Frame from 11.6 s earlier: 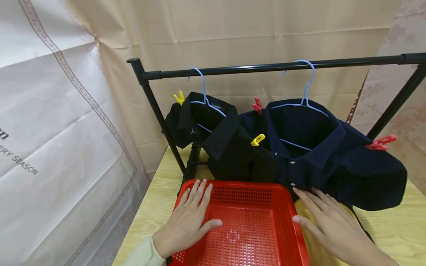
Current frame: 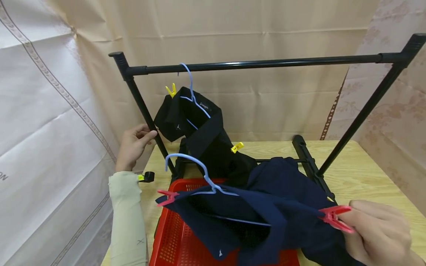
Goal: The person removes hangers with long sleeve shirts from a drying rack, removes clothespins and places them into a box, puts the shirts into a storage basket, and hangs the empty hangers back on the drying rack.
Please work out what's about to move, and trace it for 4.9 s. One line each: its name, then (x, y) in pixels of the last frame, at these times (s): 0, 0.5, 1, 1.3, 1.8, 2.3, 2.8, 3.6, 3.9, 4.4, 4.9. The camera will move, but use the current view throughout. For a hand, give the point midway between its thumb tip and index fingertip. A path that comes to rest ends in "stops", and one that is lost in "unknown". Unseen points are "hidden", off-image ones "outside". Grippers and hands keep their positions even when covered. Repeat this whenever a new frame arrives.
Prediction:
light blue hanger: hidden hidden (208, 182) (214, 180) (212, 183) (217, 192) (222, 190) (223, 184) (224, 183) (219, 184) (217, 182)
red clothespin: hidden hidden (307, 208) (296, 204) (284, 205) (287, 211) (288, 211) (289, 202) (289, 203) (281, 195) (281, 195)
red clothespin: hidden hidden (157, 200) (168, 199) (169, 202) (173, 208) (173, 208) (179, 205) (181, 202) (177, 201) (174, 201)
left hand: (157, 130) (155, 132) (157, 132) (157, 132) (158, 131) (158, 132) (165, 163) (179, 218) (179, 217) (176, 215) (175, 215)

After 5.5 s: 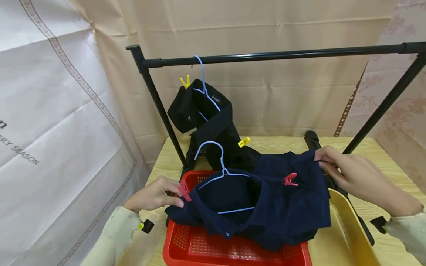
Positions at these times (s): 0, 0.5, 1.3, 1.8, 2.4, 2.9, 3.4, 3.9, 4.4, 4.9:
red clothespin: (290, 180) (290, 180) (295, 187) (295, 186) (294, 186) (294, 191) (292, 189) (298, 187) (307, 189) (314, 191)
red clothespin: (184, 191) (187, 191) (187, 182) stops
left hand: (186, 203) (187, 203) (190, 193) (189, 189) stops
right hand: (318, 164) (305, 174) (295, 191) (297, 188) (298, 187) (299, 191) (299, 189) (305, 185) (314, 188) (318, 190)

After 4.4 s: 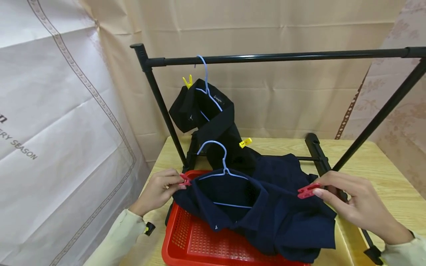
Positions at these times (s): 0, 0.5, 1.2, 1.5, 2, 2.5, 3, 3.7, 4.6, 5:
red clothespin: (309, 191) (316, 192) (317, 193) (319, 193) (325, 194) (331, 196) (336, 200) (344, 212) (344, 234) (345, 241)
right hand: (314, 190) (318, 192) (320, 194) (324, 195) (330, 196) (336, 198) (340, 200) (346, 210) (343, 232) (343, 240)

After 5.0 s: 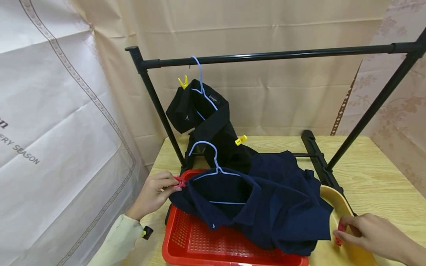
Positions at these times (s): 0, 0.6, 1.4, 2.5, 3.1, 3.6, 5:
navy blue shirt: (261, 203) (261, 203) (260, 203) (260, 203) (261, 203) (261, 203) (260, 215)
right hand: (339, 232) (337, 236) (336, 235) (333, 223) (325, 215) (311, 212) (228, 199)

